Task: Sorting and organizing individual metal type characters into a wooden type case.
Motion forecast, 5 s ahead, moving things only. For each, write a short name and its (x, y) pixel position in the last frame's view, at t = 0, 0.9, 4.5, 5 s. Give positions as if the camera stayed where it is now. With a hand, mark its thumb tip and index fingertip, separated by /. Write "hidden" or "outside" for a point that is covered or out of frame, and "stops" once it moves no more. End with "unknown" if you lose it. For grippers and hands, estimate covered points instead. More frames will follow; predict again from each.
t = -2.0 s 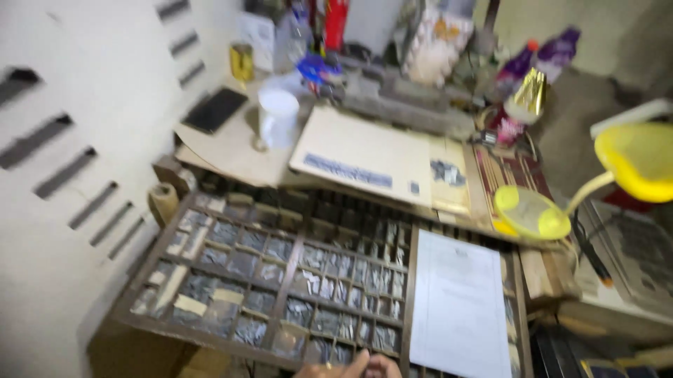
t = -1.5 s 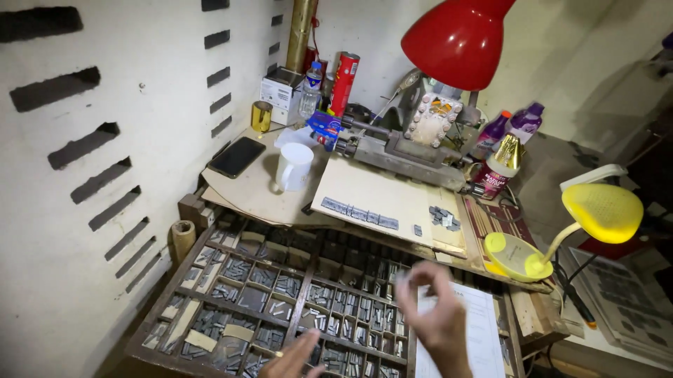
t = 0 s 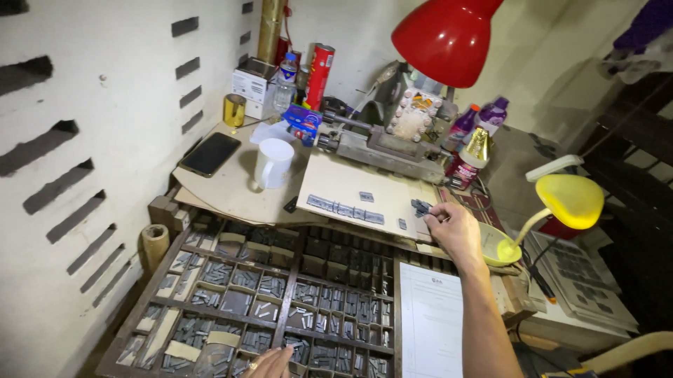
left hand: (292, 369)/(293, 347) (293, 373)/(293, 351) (224, 167)/(221, 136) (215, 324)/(216, 314)
right hand: (428, 217)/(429, 215) (358, 188)/(367, 194) unknown

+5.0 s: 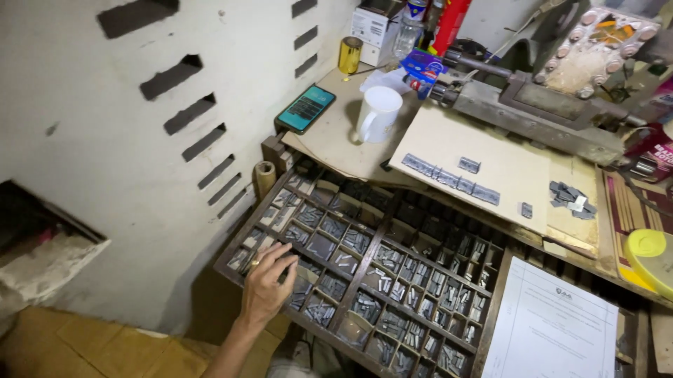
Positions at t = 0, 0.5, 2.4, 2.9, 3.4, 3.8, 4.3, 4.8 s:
left hand: (295, 264)/(296, 256) (297, 268)/(295, 262) (267, 263)/(265, 259) (279, 259)/(279, 265) (280, 258)/(285, 264) (285, 261)/(285, 266) (284, 266)/(283, 272) (285, 267)/(285, 270)

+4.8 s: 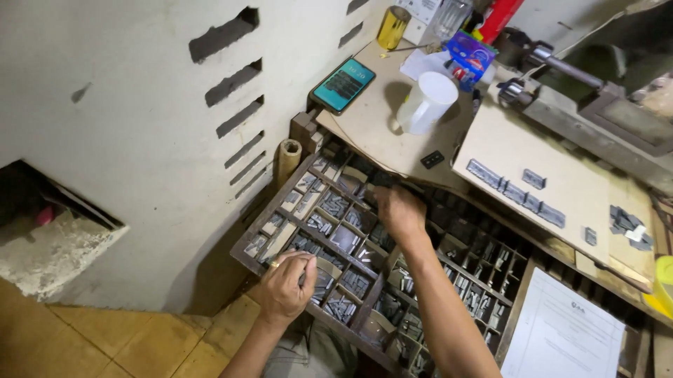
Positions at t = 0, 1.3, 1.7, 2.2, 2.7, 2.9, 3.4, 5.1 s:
small metal type piece: hidden (463, 377) outside outside hidden hidden hidden hidden
left hand: (315, 262)/(313, 265) (429, 370)/(436, 363) outside/(459, 377) (433, 374)/(449, 374) (413, 339)/(423, 338) (418, 340)/(425, 340) (416, 339)/(425, 339) (414, 338)/(424, 307)
right hand: (379, 197)/(375, 202) outside/(474, 370) outside outside (481, 345)/(471, 334) (476, 342)/(466, 328) (478, 346)/(466, 327) (481, 334)/(477, 324)

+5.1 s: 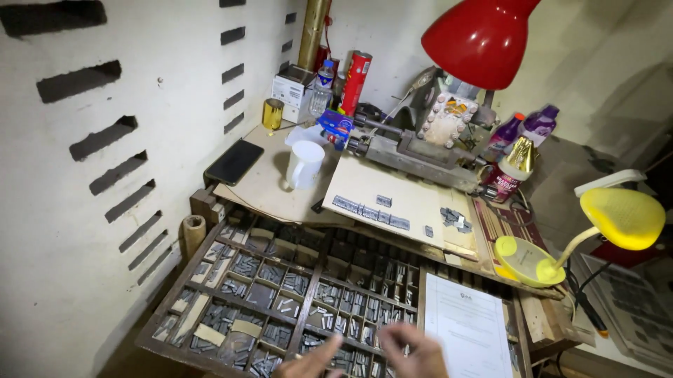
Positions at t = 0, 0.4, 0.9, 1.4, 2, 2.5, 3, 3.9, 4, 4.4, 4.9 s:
left hand: (332, 366)/(329, 329) (303, 351)/(303, 331) (300, 354)/(303, 333) (297, 348)/(300, 330) (298, 347)/(300, 331) (298, 353)/(302, 332) (294, 351)/(300, 334) (297, 359)/(303, 339) (297, 358)/(302, 338) (300, 359)/(307, 343) (302, 350)/(307, 338)
right hand: (380, 337)/(377, 331) (403, 209)/(400, 213) (411, 206)/(407, 207) (477, 247)/(463, 251) (469, 258)/(468, 270) (393, 208)/(397, 218) (379, 203)/(394, 208) (450, 224)/(441, 216) (451, 223)/(443, 216) (479, 317)/(466, 319) outside

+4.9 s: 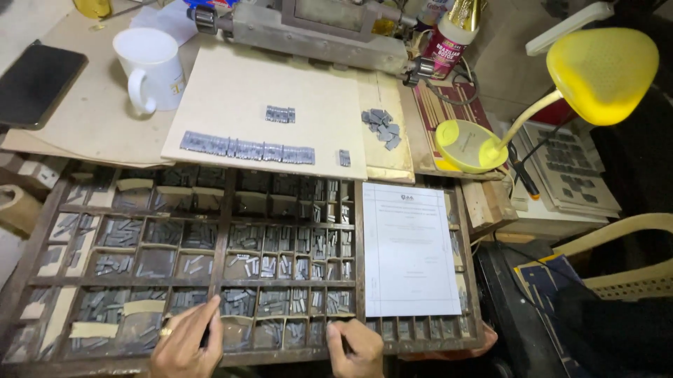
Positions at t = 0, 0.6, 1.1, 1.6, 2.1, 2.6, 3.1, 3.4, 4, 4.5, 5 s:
small bunch of metal type pieces: hidden hidden hidden hidden hidden (178, 288) (208, 324) (230, 342) hidden hidden hidden
left hand: (217, 313)/(218, 300) (213, 308)/(220, 299) (253, 368)/(255, 359) (238, 376)/(244, 365) (232, 377)/(236, 366) (158, 342)/(149, 324) (205, 337)/(200, 319) (224, 353)/(225, 337) (203, 334)/(207, 325) (199, 333)/(202, 324) (206, 337)/(199, 322)
right hand: (332, 326)/(328, 336) (330, 324)/(327, 330) (239, 309)/(236, 300) (158, 269)/(186, 274) (182, 259)/(183, 273) (178, 286)/(177, 294) (217, 321)/(210, 327) (240, 337)/(230, 340) (274, 280)/(270, 271) (288, 285)/(282, 272) (283, 277)/(286, 269)

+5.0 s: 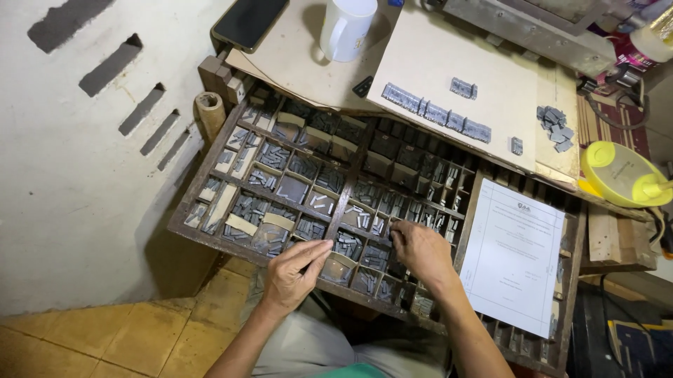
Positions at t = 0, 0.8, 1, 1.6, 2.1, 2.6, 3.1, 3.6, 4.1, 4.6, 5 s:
small bunch of metal type pieces: hidden hidden hidden hidden hidden hidden hidden hidden hidden (426, 299) (360, 260)
small metal type piece: hidden hidden (398, 234) (415, 274) (398, 286) hidden hidden hidden hidden hidden hidden
small metal type piece: hidden hidden hidden hidden hidden hidden (441, 253) (413, 282) (445, 290) (427, 294) hidden
left hand: (328, 257)/(329, 242) (329, 257)/(330, 243) (328, 257)/(329, 244) (387, 281)/(388, 261) (380, 298)/(398, 288) (358, 269)/(373, 257) (360, 271)/(373, 257) (379, 275)/(391, 264) (398, 279)/(402, 263) (421, 303)/(428, 286) (350, 270)/(355, 250)
right hand: (393, 233)/(394, 228) (404, 239)/(396, 233) (403, 238)/(401, 237) (422, 283)/(422, 267) (402, 300)/(401, 278) (440, 252)/(431, 258) (439, 260)/(435, 263) (417, 291)/(417, 280) (452, 295)/(453, 287) (430, 298)/(428, 291) (371, 254)/(366, 245)

